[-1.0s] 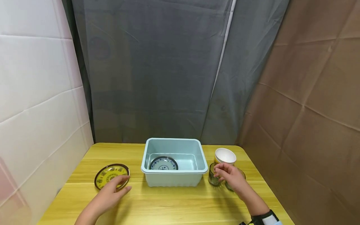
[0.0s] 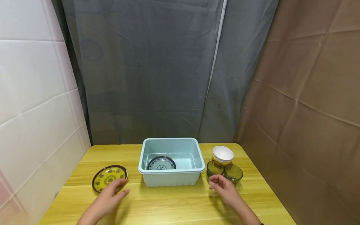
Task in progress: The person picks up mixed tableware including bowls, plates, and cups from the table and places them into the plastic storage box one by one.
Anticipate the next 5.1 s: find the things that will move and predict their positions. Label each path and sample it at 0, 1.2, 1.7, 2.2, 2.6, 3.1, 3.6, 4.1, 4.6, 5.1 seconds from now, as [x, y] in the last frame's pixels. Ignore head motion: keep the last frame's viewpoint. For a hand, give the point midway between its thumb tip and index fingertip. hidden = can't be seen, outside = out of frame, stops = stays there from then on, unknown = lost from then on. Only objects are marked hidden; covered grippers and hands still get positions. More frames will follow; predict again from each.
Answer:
yellow patterned plate with brown rim: [109, 178] [109, 178] [109, 178] [110, 179] [109, 179] [107, 179] [106, 180] [107, 182] [117, 190] [133, 196]
left hand: [133, 184] [107, 174] [97, 181] [99, 183] [97, 181] [95, 178] [94, 179] [97, 179] [108, 183] [126, 187]
right hand: [214, 181] [212, 184] [213, 188] [213, 190] [213, 190] [213, 191] [214, 191] [215, 188] [213, 187] [208, 188]

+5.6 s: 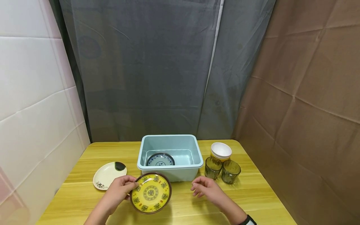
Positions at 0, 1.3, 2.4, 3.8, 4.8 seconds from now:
yellow patterned plate with brown rim: [151, 193] [174, 190] [176, 190] [180, 176] [175, 150]
left hand: [143, 183] [164, 183] [158, 183] [129, 182] [128, 184]
right hand: [196, 185] [193, 186] [195, 187] [199, 171] [189, 145]

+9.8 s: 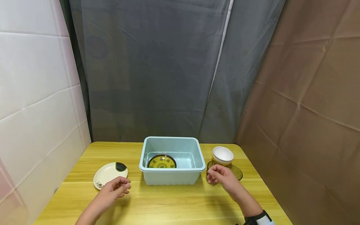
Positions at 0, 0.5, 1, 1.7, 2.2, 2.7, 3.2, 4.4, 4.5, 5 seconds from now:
cream plate with dark green patch: [110, 174] [110, 174] [110, 174] [110, 174] [110, 174] [110, 174] [111, 176] [114, 173] [118, 174] [134, 174]
left hand: [134, 184] [135, 186] [136, 187] [119, 177] [98, 176] unknown
right hand: [212, 173] [209, 184] [208, 185] [208, 188] [208, 190] [210, 189] [210, 189] [213, 181] [211, 180] [203, 177]

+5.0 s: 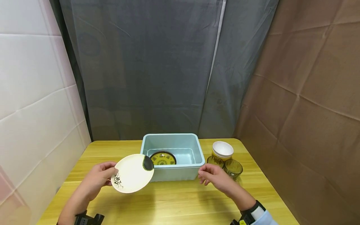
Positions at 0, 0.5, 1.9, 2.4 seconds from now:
cream plate with dark green patch: [132, 173] [153, 178] [167, 181] [172, 179]
left hand: [124, 168] [145, 171] [158, 174] [154, 174]
right hand: [203, 173] [192, 175] [185, 179] [190, 178]

